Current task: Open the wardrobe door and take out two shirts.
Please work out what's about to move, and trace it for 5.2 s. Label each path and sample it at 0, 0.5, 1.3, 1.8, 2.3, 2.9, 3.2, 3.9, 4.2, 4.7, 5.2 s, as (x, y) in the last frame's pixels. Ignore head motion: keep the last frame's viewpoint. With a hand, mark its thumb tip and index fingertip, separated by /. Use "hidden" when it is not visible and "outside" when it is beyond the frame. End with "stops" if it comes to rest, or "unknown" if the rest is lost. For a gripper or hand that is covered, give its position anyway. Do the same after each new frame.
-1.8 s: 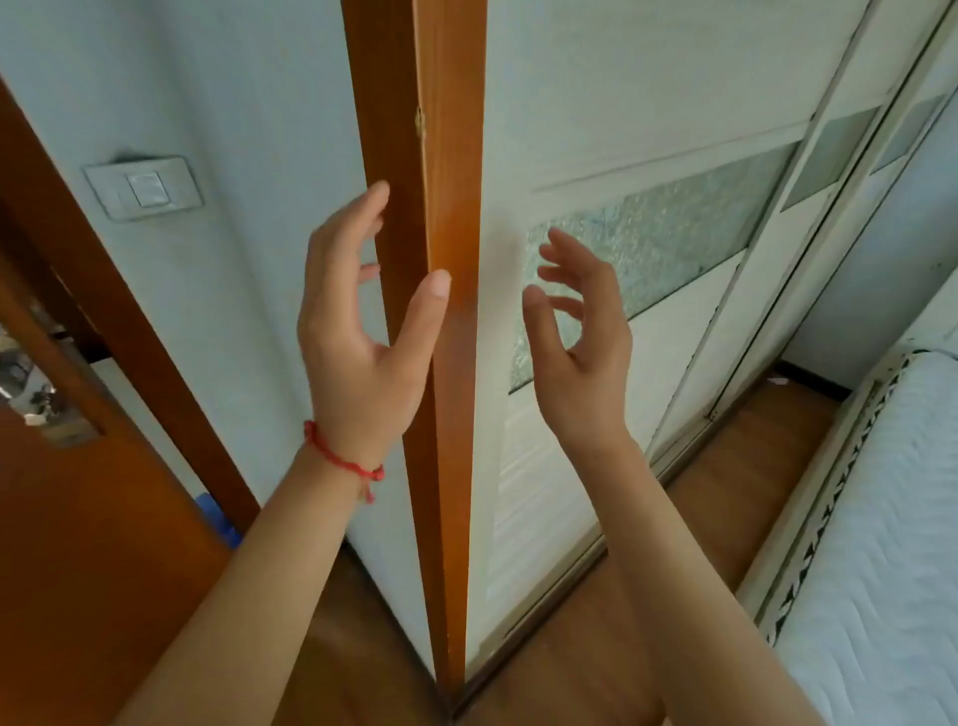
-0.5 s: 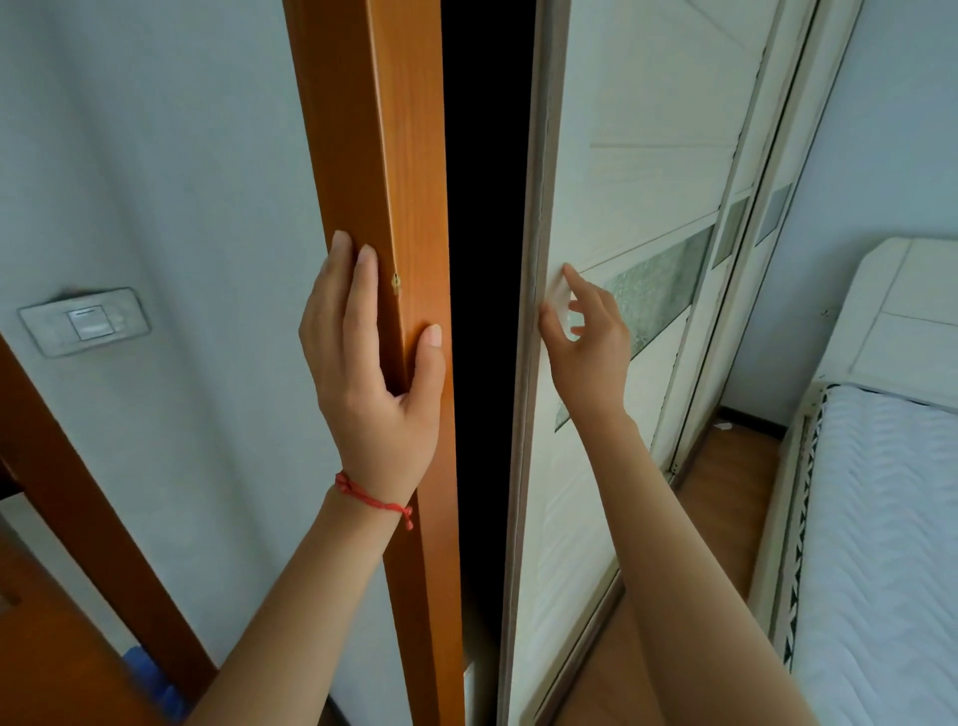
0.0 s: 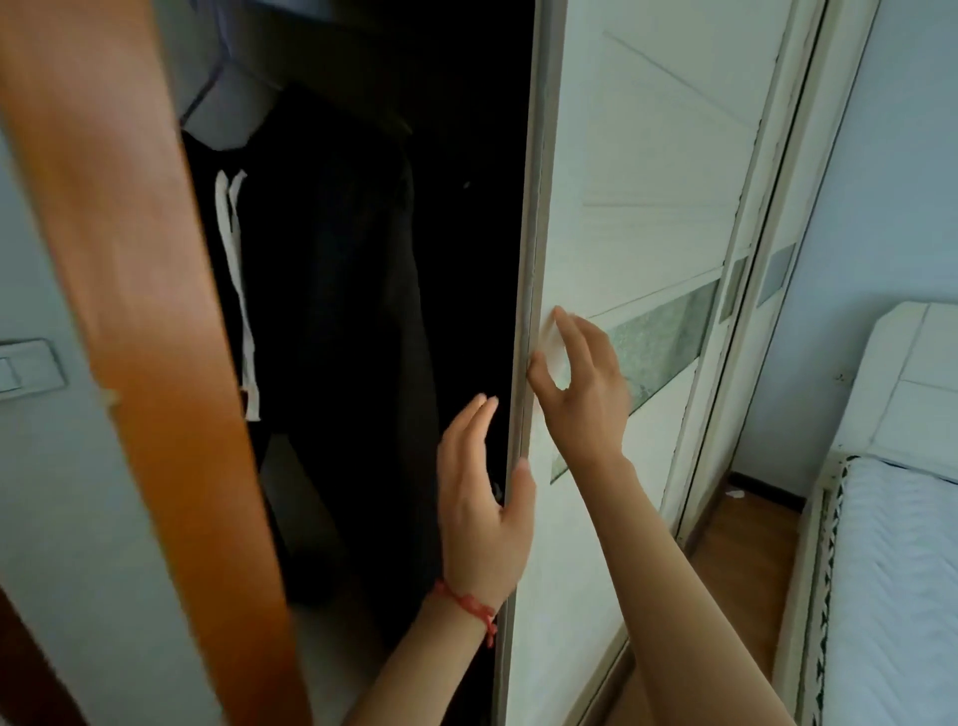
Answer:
white sliding wardrobe door: (644, 322) (675, 304) (716, 274) (706, 233) stops
mauve T-shirt on blue hanger: hidden (522, 299) (522, 299) (522, 299) (522, 299) (535, 285) (534, 283) (545, 291) (536, 374) (522, 446) (565, 462)
black logo T-shirt on blue hanger: hidden (567, 293) (567, 293) (567, 293) (567, 293) (558, 305) (560, 299) (569, 310) (573, 370) (564, 428) (561, 430)
left hand: (523, 449)/(498, 391) (595, 412)/(566, 401) (651, 371)/(634, 372) (645, 338)/(635, 328) (624, 193)/(609, 182) (514, 181)/(509, 188) (508, 172)/(510, 182) (527, 200)/(517, 229) (527, 299)/(526, 323) (519, 364)/(523, 383) (595, 384)/(605, 409)
right hand: (536, 348)/(554, 310) (595, 325)/(609, 290) (667, 295)/(676, 270) (676, 274)/(673, 253) (612, 200)/(615, 180) (576, 182)/(573, 181) (585, 159)/(577, 170) (611, 206)/(601, 215) (608, 280)/(603, 292) (597, 340)/(595, 352) (609, 342)/(616, 355)

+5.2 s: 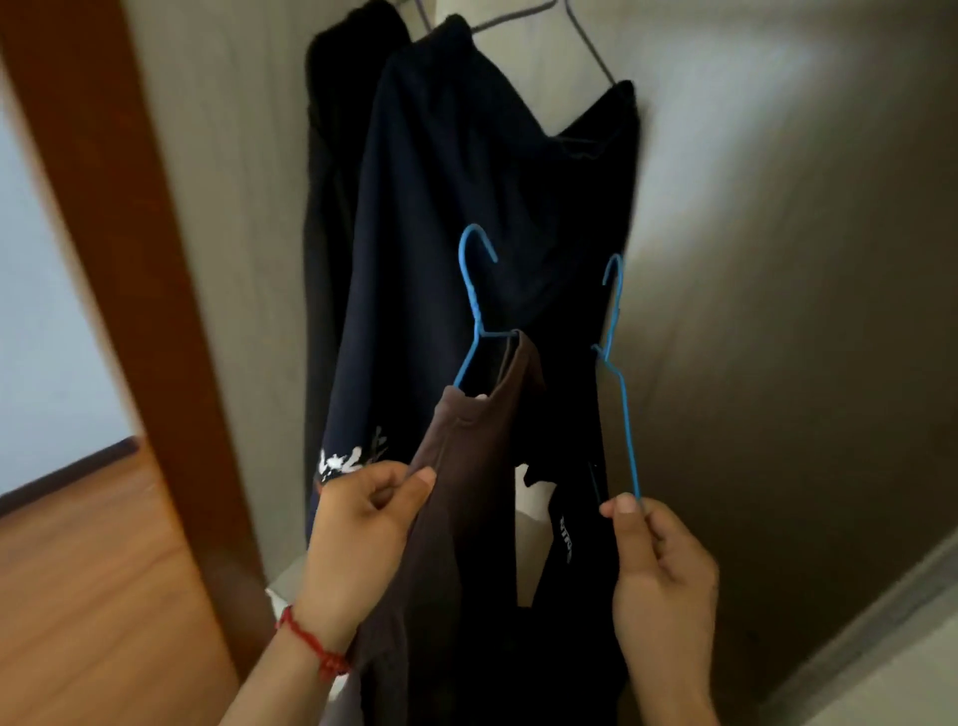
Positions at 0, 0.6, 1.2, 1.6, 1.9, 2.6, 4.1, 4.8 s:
mauve T-shirt on blue hanger: (446, 554) outside outside outside outside outside hidden hidden
black logo T-shirt on blue hanger: (576, 576) (280, 713) outside outside outside outside hidden hidden
left hand: (430, 461)/(416, 507) outside outside outside unknown
right hand: (619, 490)/(590, 513) (168, 633)/outside outside outside outside outside unknown

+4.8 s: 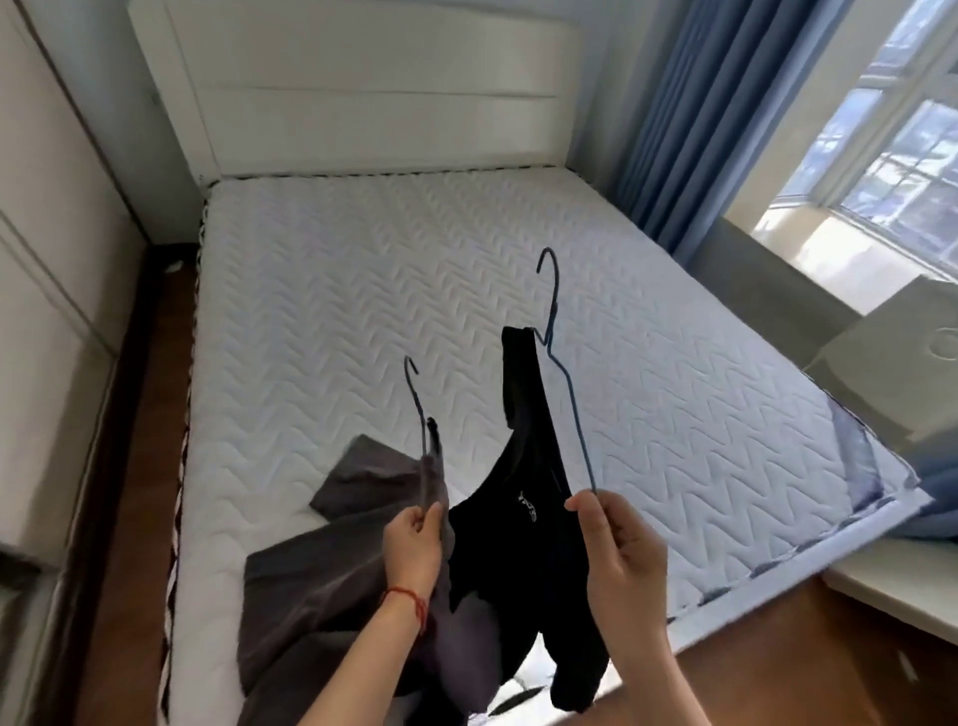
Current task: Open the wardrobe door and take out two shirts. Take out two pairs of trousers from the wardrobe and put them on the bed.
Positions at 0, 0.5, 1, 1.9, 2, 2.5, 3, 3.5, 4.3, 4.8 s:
mauve T-shirt on blue hanger: (337, 576) (302, 626) (253, 682) stops
black logo T-shirt on blue hanger: (531, 546) (438, 517) (382, 555) stops
left hand: (435, 504)/(429, 534) (346, 618)/(351, 643) outside outside outside unknown
right hand: (578, 492)/(565, 515) (417, 550)/(420, 567) (382, 669)/(374, 662) outside outside outside unknown

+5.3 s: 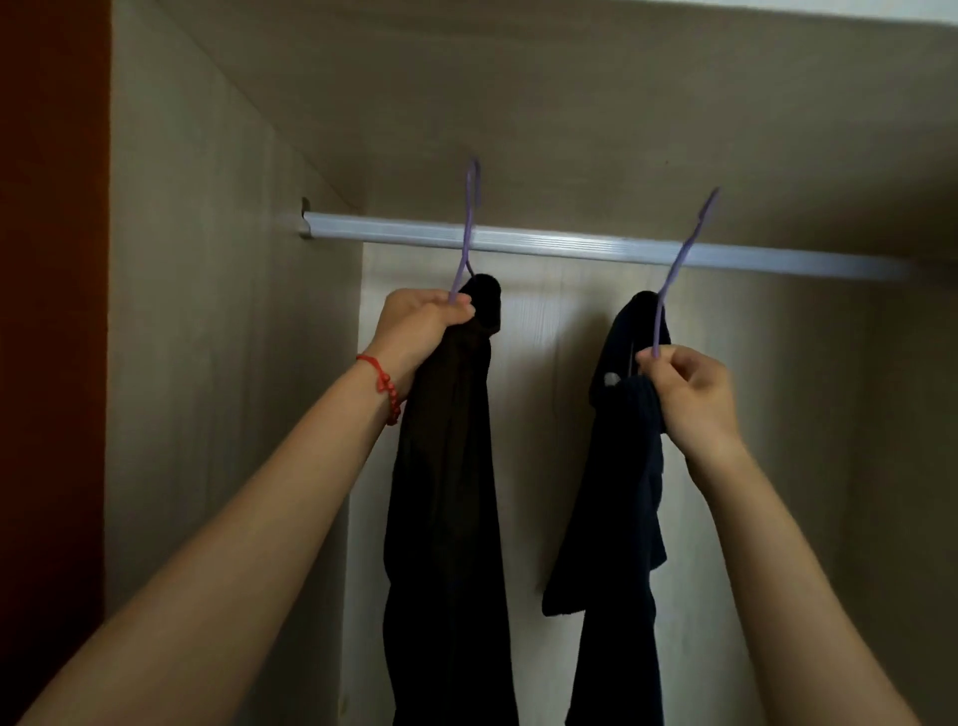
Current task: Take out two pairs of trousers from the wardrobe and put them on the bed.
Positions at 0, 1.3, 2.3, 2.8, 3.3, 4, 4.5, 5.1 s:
black trousers with white drawstring on purple hanger: (446, 509) outside outside hidden hidden hidden hidden hidden
left hand: (473, 309)/(476, 300) outside outside unknown
right hand: (643, 350)/(632, 364) outside unknown

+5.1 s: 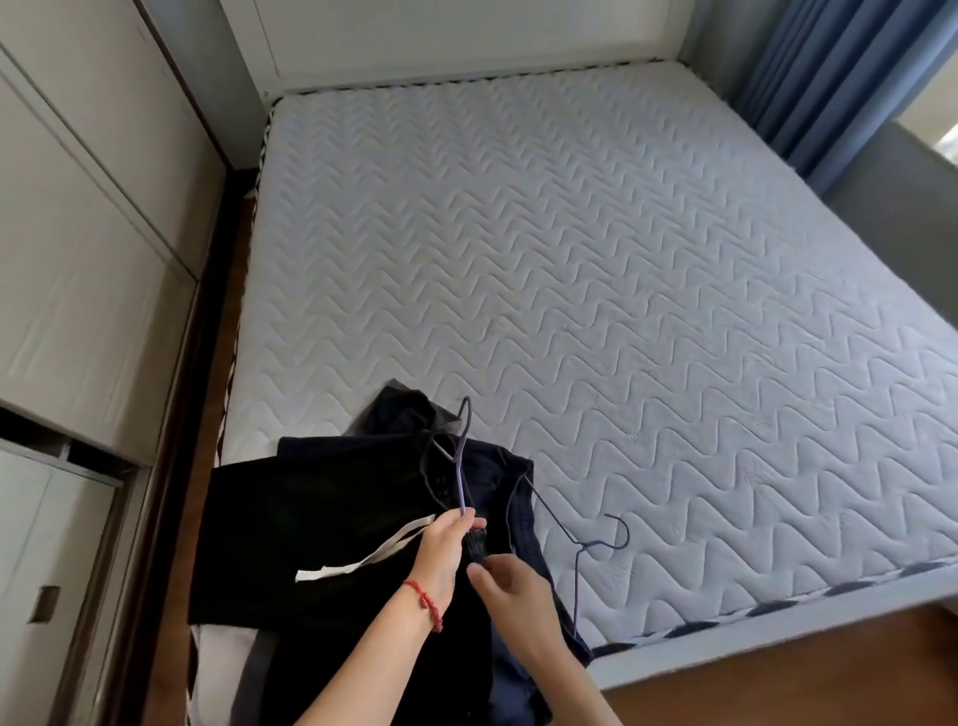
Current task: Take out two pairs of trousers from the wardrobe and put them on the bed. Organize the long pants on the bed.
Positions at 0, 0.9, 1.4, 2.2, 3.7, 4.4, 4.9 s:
black trousers with white drawstring on purple hanger: (329, 546) (263, 703) outside hidden outside outside outside
left hand: (473, 513)/(486, 516) (274, 494)/(301, 451) outside outside outside outside (903, 289)/(899, 284)
right hand: (470, 563)/(475, 570) (404, 722)/(397, 708) unknown

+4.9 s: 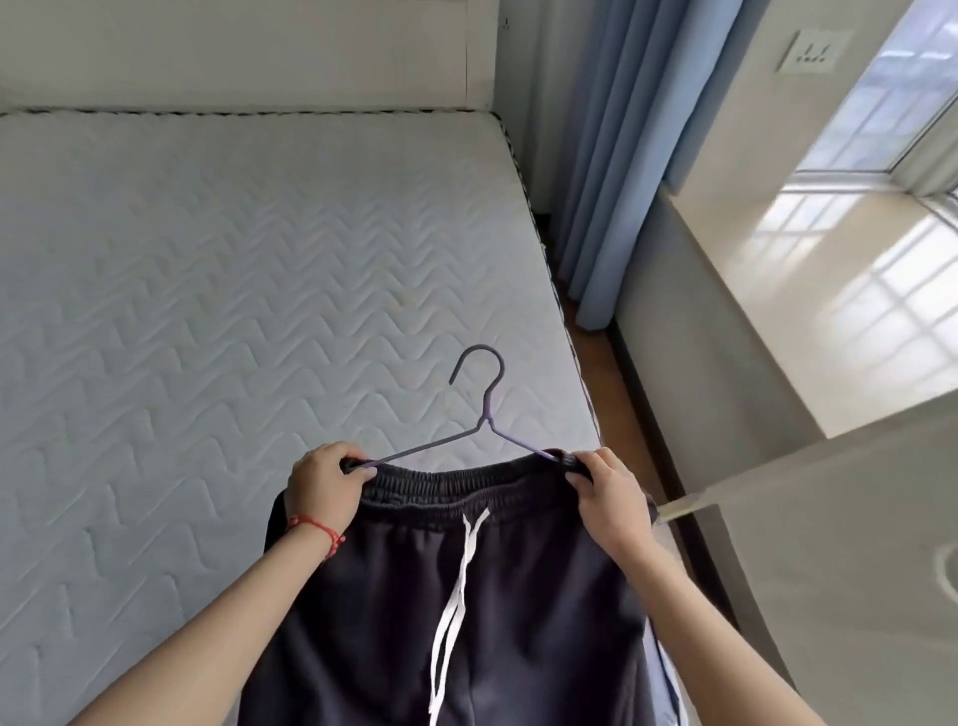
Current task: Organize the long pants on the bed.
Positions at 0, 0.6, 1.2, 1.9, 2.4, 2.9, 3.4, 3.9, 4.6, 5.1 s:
black trousers with white drawstring on purple hanger: (464, 606) (454, 552) (453, 548) (454, 624) (458, 636) (450, 649) (449, 654) (461, 656) (463, 672) (460, 661)
left hand: (372, 467)/(368, 458) (391, 452)/(384, 451) (404, 419)/(394, 418) outside outside outside outside outside outside outside
right hand: (571, 472)/(569, 457) (524, 443)/(531, 442) (521, 416)/(530, 411) (643, 694)/(651, 670) (705, 718)/outside outside outside outside outside outside

